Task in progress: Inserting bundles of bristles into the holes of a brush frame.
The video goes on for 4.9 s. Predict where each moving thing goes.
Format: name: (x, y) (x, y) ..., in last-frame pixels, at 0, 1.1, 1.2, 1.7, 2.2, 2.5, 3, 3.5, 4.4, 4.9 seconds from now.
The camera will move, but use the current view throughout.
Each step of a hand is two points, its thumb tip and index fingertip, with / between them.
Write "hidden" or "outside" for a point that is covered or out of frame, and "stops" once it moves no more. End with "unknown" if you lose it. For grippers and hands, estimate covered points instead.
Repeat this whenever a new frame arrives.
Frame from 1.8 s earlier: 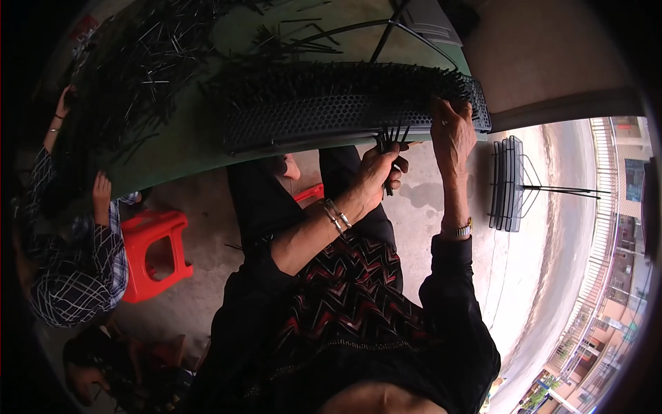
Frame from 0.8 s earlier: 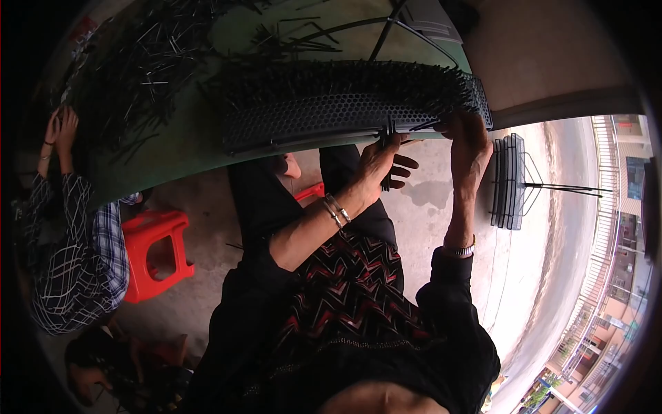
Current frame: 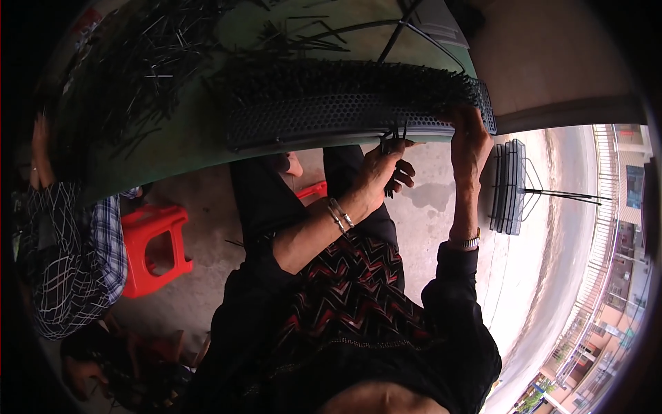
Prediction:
left hand: (404, 145)/(411, 149) (413, 150)/(420, 156) (414, 152)/(419, 158) (415, 156)/(419, 160) (409, 137)/(413, 146) (397, 142)/(404, 143) (400, 149)/(410, 160) (404, 149)/(415, 162) (409, 146)/(421, 161) (411, 148)/(421, 172)
right hand: (459, 112)/(458, 108) (440, 108)/(438, 97) (439, 108)/(440, 97) (427, 135)/(419, 136) (458, 111)/(455, 107) (454, 112)/(452, 107) (453, 111)/(449, 105) (438, 106)/(439, 99) (413, 130)/(412, 126) (417, 149)/(411, 148)

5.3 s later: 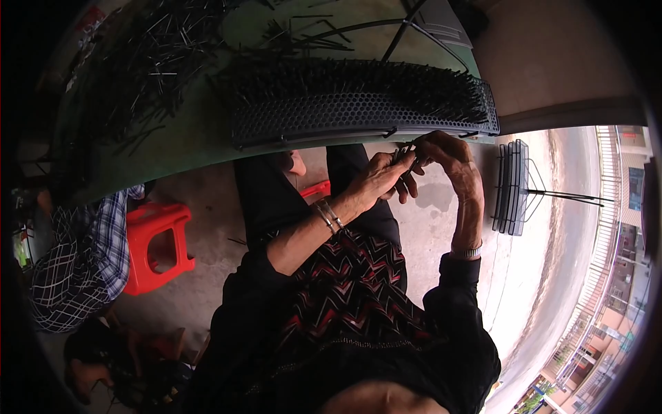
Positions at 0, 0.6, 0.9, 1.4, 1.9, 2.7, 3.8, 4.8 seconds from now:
small bundle of black bristles: (401, 156) (403, 156) (401, 161) (388, 156) (389, 157) (395, 152) (398, 153) (407, 156)
left hand: (412, 150)/(419, 174) (417, 152)/(422, 179) (404, 137)/(417, 162) (399, 151)/(407, 164) (396, 149)/(407, 162) (401, 149)/(406, 165) (404, 153)/(414, 165) (414, 158)/(424, 170)
right hand: (426, 150)/(418, 145) (425, 146)/(420, 149) (437, 135)/(431, 138) (456, 111)/(455, 107) (454, 113)/(454, 107) (442, 101)/(440, 102) (433, 104)/(433, 96) (436, 126)/(438, 121)

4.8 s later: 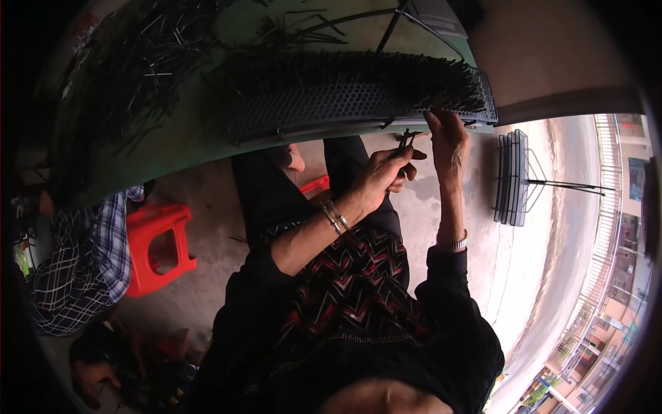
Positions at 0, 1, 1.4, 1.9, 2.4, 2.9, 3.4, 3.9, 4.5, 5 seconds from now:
left hand: (411, 147)/(422, 159) (420, 150)/(427, 165) (423, 151)/(426, 162) (410, 146)/(419, 162) (419, 151)/(424, 165) (407, 151)/(409, 147) (196, 105)/(199, 104) (231, 95)/(251, 55) (238, 85)/(259, 55) (261, 73)/(296, 37)
right hand: (432, 114)/(435, 109) (460, 105)/(458, 103) (431, 135)/(429, 136) (471, 103)/(469, 101) (445, 106)/(448, 98) (467, 110)/(468, 108) (446, 106)/(449, 100) (435, 121)/(442, 106) (391, 136)/(388, 130) (344, 153)/(337, 148)

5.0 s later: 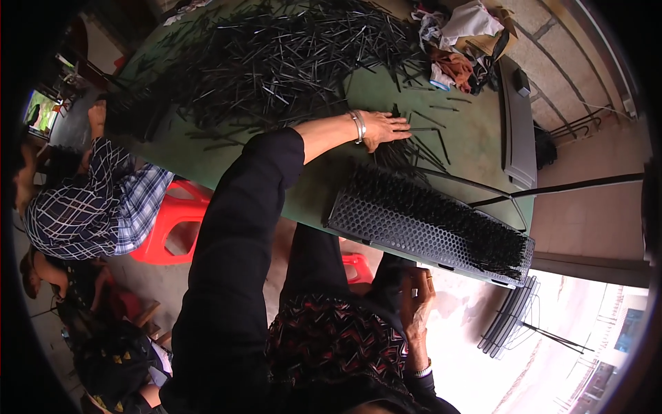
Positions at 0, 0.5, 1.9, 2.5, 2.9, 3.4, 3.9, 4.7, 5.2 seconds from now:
thick bundle of black bristles: (393, 140) (394, 149) (383, 148) (329, 105) (310, 134) (314, 149) (313, 148) (321, 204) (431, 277)
left hand: (364, 150)/(409, 134) (372, 147)/(394, 137) (365, 148)/(366, 139) (341, 99)/(342, 99) (322, 139)/(310, 120) (327, 152)/(319, 131) (326, 158)/(321, 149) (327, 165)/(331, 177) (450, 282)/(450, 283)
right hand: (407, 276)/(404, 270) (396, 272)/(394, 266) (391, 246)/(390, 238) (328, 102)/(383, 82) (300, 115)/(303, 111) (306, 127)/(308, 120) (333, 112)/(333, 99) (506, 264)/(502, 256) (477, 285)/(467, 284)

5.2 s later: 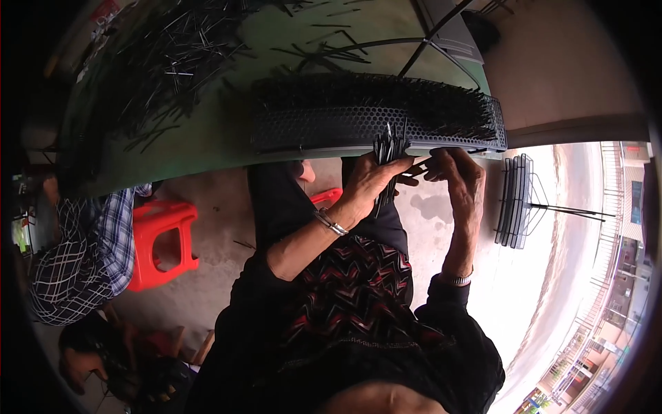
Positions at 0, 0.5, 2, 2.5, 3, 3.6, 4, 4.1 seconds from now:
thick bundle of black bristles: (388, 161) (393, 172) (384, 171) (389, 172) (384, 137) (397, 179) (388, 176) (390, 175)
left hand: (412, 158)/(415, 163) (413, 170)/(413, 176) (399, 155)/(405, 166) (408, 159)/(409, 171) (402, 119)/(405, 136) (417, 188)/(419, 193) (408, 182)/(404, 191) (410, 182)/(403, 193)
right hand: (443, 150)/(434, 155) (442, 162)/(431, 160) (447, 111)/(445, 102) (429, 105)/(429, 91) (436, 181)/(433, 132) (432, 148)/(420, 144) (450, 147)/(439, 158) (453, 145)/(441, 155)

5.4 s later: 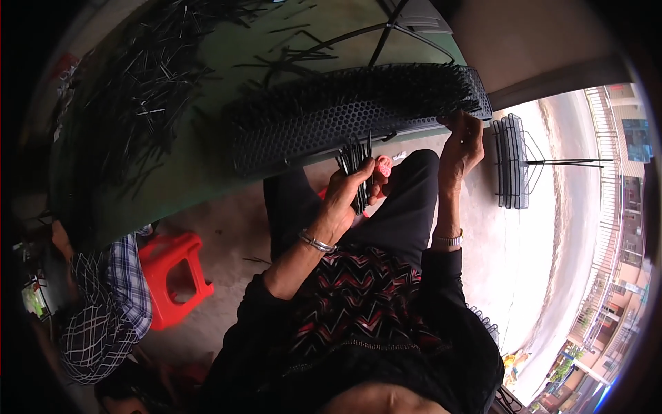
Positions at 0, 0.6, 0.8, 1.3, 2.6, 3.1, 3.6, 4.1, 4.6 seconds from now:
thick bundle of black bristles: (358, 172) (371, 169) (374, 171) (381, 168) (367, 164) (373, 164) (375, 164) (374, 168) (363, 163)
left hand: (374, 160)/(378, 168) (390, 159)/(394, 167) (395, 163)/(397, 169) (401, 162)/(402, 168) (378, 150)/(386, 153) (388, 154)/(392, 157) (390, 153)/(396, 159) (391, 160)/(398, 166) (379, 146)/(387, 151)
right hand: (461, 116)/(457, 115) (443, 109)/(443, 105) (443, 107)/(443, 104) (435, 111)/(439, 103) (435, 101)/(433, 99) (426, 93)/(425, 90) (420, 96)/(420, 87) (402, 145)/(395, 141) (443, 126)/(437, 122)

